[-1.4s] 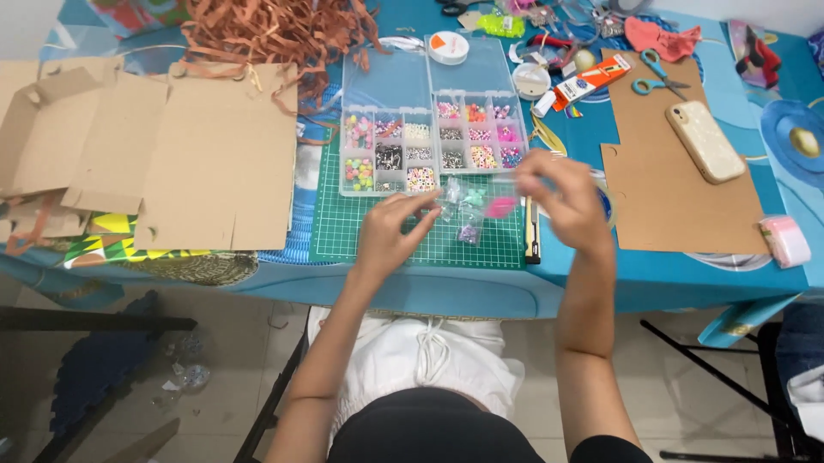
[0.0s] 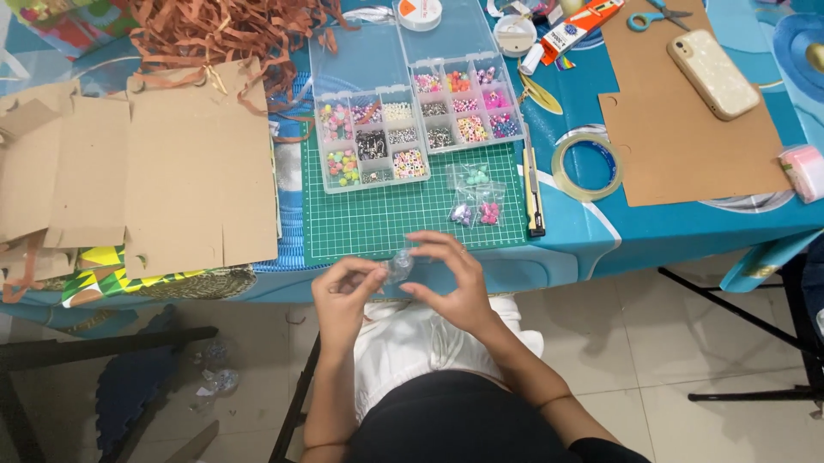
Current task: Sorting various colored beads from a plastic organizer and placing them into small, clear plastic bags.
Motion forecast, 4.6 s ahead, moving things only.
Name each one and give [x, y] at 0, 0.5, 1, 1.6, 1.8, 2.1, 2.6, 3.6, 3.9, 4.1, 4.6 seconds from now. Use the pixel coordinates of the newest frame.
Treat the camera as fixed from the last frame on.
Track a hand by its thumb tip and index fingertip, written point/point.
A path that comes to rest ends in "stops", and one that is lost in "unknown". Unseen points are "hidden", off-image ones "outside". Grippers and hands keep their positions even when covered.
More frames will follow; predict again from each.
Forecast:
small clear bag of light blue beads: [399, 268] [408, 284] [418, 279] [451, 236] [428, 220] [428, 220] [415, 202] [408, 199] stops
clear organizer with green, black and white beads: [369, 125] [369, 125] [369, 125] [369, 125] [369, 125] [369, 125] [369, 125] [355, 69] [357, 53] [349, 47] [342, 30]
clear organizer with pink and orange beads: [462, 90] [462, 90] [462, 90] [462, 90] [462, 90] [462, 90] [462, 90] [462, 90] [462, 90] [450, 75] [444, 30]
left hand: [389, 270]/[381, 265] [405, 289]/[406, 278] [402, 289]/[410, 291] [414, 290]/[412, 289] [406, 284]/[405, 284] [394, 251]/[395, 238] [427, 247]/[426, 213] [337, 134]/[322, 92] [345, 118]/[325, 68] [353, 137]/[355, 88] [350, 122]/[358, 76]
right hand: [400, 283]/[409, 254] [415, 279]/[410, 259] [430, 278]/[439, 260] [463, 237]/[473, 226] [507, 189]/[504, 188] [471, 202]/[457, 198] [456, 220]/[442, 197] [404, 120]/[382, 114] [402, 115]/[390, 99] [452, 153]/[437, 133] [455, 83]/[440, 86]

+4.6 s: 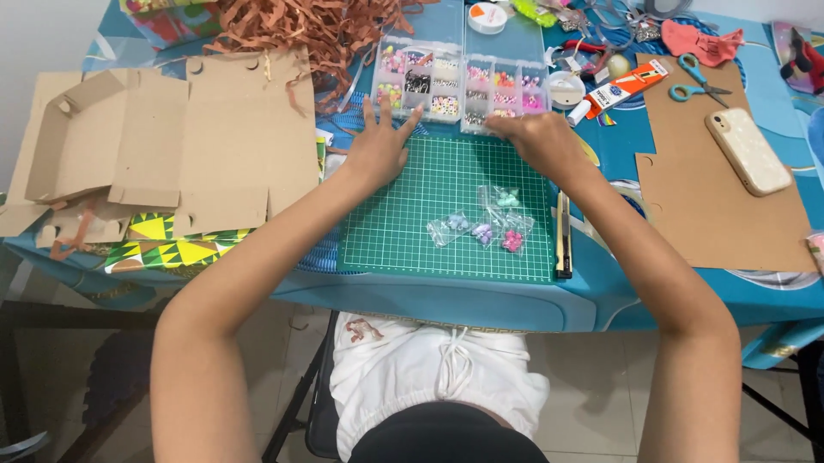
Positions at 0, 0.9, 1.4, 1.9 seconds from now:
flat die-cut cardboard sheet: [247, 139] [208, 72] hidden hidden
pile of brown shredded paper: [309, 28] [309, 28] [309, 28] [290, 21]
left hand: [403, 150]/[418, 111] [224, 131]/[221, 88] unknown
right hand: [506, 130]/[491, 130] [481, 148]/[471, 144] [480, 155]/[467, 156] outside

